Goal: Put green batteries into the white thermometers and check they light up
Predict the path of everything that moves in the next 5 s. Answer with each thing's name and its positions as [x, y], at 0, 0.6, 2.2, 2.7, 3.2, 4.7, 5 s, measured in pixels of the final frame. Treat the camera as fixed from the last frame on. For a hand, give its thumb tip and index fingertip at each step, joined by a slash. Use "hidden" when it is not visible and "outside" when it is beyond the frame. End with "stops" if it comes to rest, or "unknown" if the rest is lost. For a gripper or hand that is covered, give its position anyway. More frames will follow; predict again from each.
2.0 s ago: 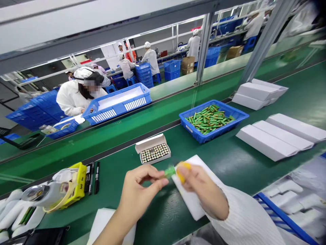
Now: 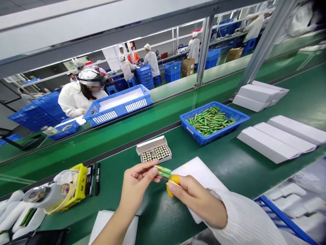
yellow utility knife: [173, 184] [195, 160] [199, 151] [190, 161] [180, 173] [219, 121] [217, 129]
pair of green batteries: [163, 171] [174, 195] hidden hidden hidden hidden hidden
left hand: [159, 169]/[158, 162] [169, 197]/[168, 195] [151, 157]/[152, 157] unknown
right hand: [167, 183]/[173, 199] [197, 154]/[200, 170] [191, 154]/[188, 149] unknown

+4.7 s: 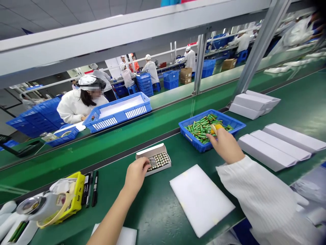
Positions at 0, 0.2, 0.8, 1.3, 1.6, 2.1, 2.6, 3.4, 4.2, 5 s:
yellow utility knife: [216, 129] [215, 136] [204, 154] [174, 190] [177, 188] [205, 152] [178, 164] [179, 182] [182, 169] [183, 171]
pair of green batteries: hidden hidden hidden [161, 174] [166, 178] [161, 189] [172, 183] hidden hidden hidden
left hand: [149, 164]/[150, 163] [152, 164]/[156, 164] [154, 169]/[156, 167] [160, 174]/[159, 167] [165, 183]/[163, 175] [161, 189]/[163, 183] [158, 168]/[160, 168] [153, 167]/[156, 166] [151, 163]/[153, 162] [150, 170]/[151, 169]
right hand: [206, 133]/[215, 137] [206, 140]/[216, 144] [194, 158]/[193, 156] [170, 191]/[179, 207] [172, 187]/[177, 202] [197, 153]/[196, 160] [167, 178]/[171, 173] [180, 194]/[178, 192] [175, 175]/[175, 174] [175, 175]/[176, 176]

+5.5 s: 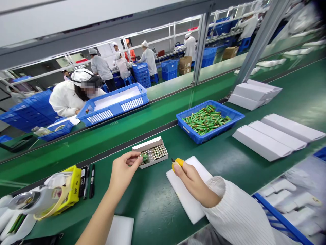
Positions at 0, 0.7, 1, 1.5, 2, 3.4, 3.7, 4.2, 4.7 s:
yellow utility knife: [178, 163] [174, 177] [172, 184] [176, 181] [176, 182] [174, 174] [219, 124] [214, 128] [213, 138]
pair of green batteries: [145, 158] [163, 174] [161, 174] [162, 175] [163, 176] [174, 198] [208, 128] hidden hidden
left hand: [143, 157]/[142, 155] [163, 179]/[159, 174] [159, 176]/[157, 170] [160, 181]/[158, 175] [163, 184]/[160, 179] [147, 164]/[150, 164] [141, 161]/[143, 159] [143, 159]/[145, 160] [142, 156]/[143, 158]
right hand: [174, 165]/[179, 177] [168, 175]/[172, 188] [165, 183]/[171, 197] [168, 181]/[173, 193] [167, 180]/[172, 195] [167, 191]/[171, 184] [203, 131]/[208, 132] [205, 133]/[209, 133] [201, 142]/[200, 141]

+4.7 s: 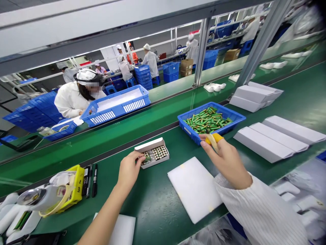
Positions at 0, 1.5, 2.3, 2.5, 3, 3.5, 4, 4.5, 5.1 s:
yellow utility knife: [213, 139] [170, 181] [177, 168] [177, 169] [195, 146] [184, 135] [169, 143] [267, 162] [277, 163]
open white battery box: [153, 153] [153, 153] [153, 153] [153, 153] [153, 153] [153, 153] [151, 155] [225, 151] [251, 148]
pair of green batteries: [146, 158] [163, 173] [168, 180] [169, 185] [184, 156] hidden hidden hidden hidden
left hand: [143, 156]/[145, 158] [164, 179]/[160, 174] [160, 190]/[171, 186] [162, 193]/[171, 190] [140, 159]/[139, 154] [145, 162]/[150, 160] [128, 160]/[133, 158] [124, 126]/[126, 123] [120, 134]/[122, 134]
right hand: [202, 142]/[201, 141] [165, 179]/[170, 193] [166, 178]/[167, 176] [167, 183]/[169, 180] [183, 152]/[186, 151] [177, 143]/[175, 134] [165, 159]/[169, 151] [236, 167]/[248, 157] [254, 160]/[258, 163]

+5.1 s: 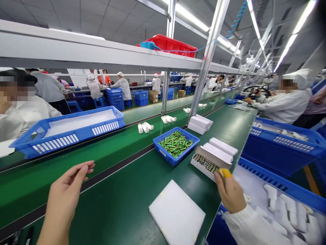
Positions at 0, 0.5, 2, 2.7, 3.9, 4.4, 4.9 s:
yellow utility knife: [224, 174] [179, 152] [125, 136] [132, 151] [141, 128] [133, 132] [124, 137]
bunch of white thermometers: [145, 127] [145, 127] [121, 132] [119, 143] [124, 140] stops
bunch of white thermometers: [168, 119] [168, 119] [168, 119] [168, 119] [144, 132] [139, 134] [135, 135]
left hand: [91, 166]/[93, 165] [94, 167]/[97, 168] [97, 170]/[98, 167] [96, 168]/[100, 168] [100, 170]/[106, 171] [101, 171]/[107, 171] [100, 174]/[102, 170]
right hand: [212, 173]/[214, 176] [174, 160]/[174, 155] [125, 141]/[124, 136] [131, 159]/[131, 150] [143, 134]/[142, 130] [133, 138]/[133, 134] [124, 141]/[126, 138]

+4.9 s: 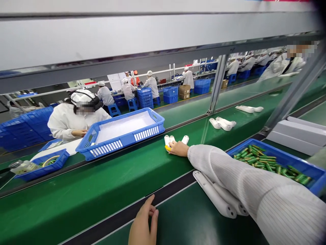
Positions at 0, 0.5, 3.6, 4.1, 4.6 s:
yellow utility knife: [168, 148] [171, 186] [187, 140] [183, 145] [176, 144]
bunch of white thermometers: [175, 142] [171, 179] hidden hidden hidden
bunch of white thermometers: [222, 123] [222, 123] [190, 135] [183, 139] [177, 140]
left hand: [155, 207]/[152, 196] [158, 210]/[159, 202] unknown
right hand: [169, 153]/[169, 149] [171, 198]/[167, 184] [187, 144]/[187, 141] [184, 147]/[183, 145] [176, 150]/[176, 145]

